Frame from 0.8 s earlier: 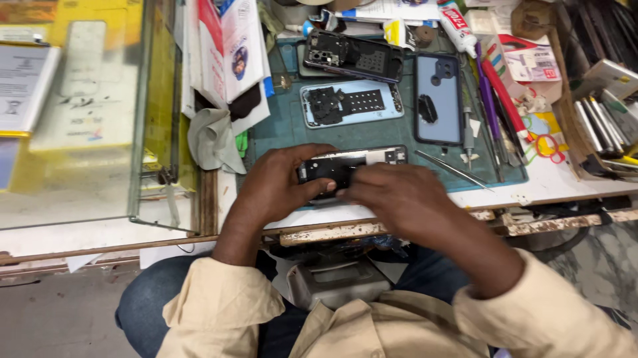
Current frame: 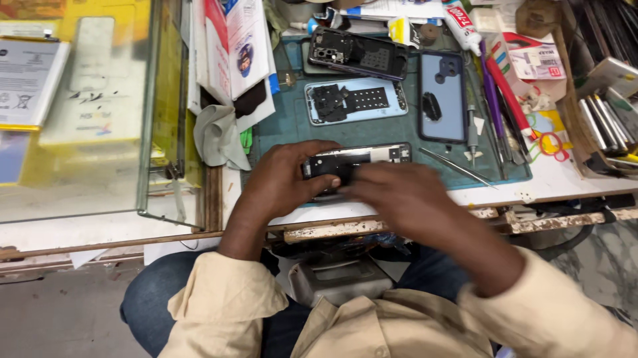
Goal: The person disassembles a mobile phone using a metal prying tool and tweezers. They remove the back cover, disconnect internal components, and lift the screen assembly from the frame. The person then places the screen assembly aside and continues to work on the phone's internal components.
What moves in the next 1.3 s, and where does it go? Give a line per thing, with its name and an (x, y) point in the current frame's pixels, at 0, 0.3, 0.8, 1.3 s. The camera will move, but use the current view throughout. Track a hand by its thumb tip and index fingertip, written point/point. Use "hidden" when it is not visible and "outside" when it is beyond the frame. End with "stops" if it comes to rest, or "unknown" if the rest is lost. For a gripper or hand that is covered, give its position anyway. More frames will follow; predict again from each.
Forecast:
thin black tool: hidden (407, 190) (425, 188) (519, 138)
right hand: (370, 199)/(354, 191) (429, 192)/(411, 185) (451, 190)/(437, 183) (519, 148)/(526, 125)

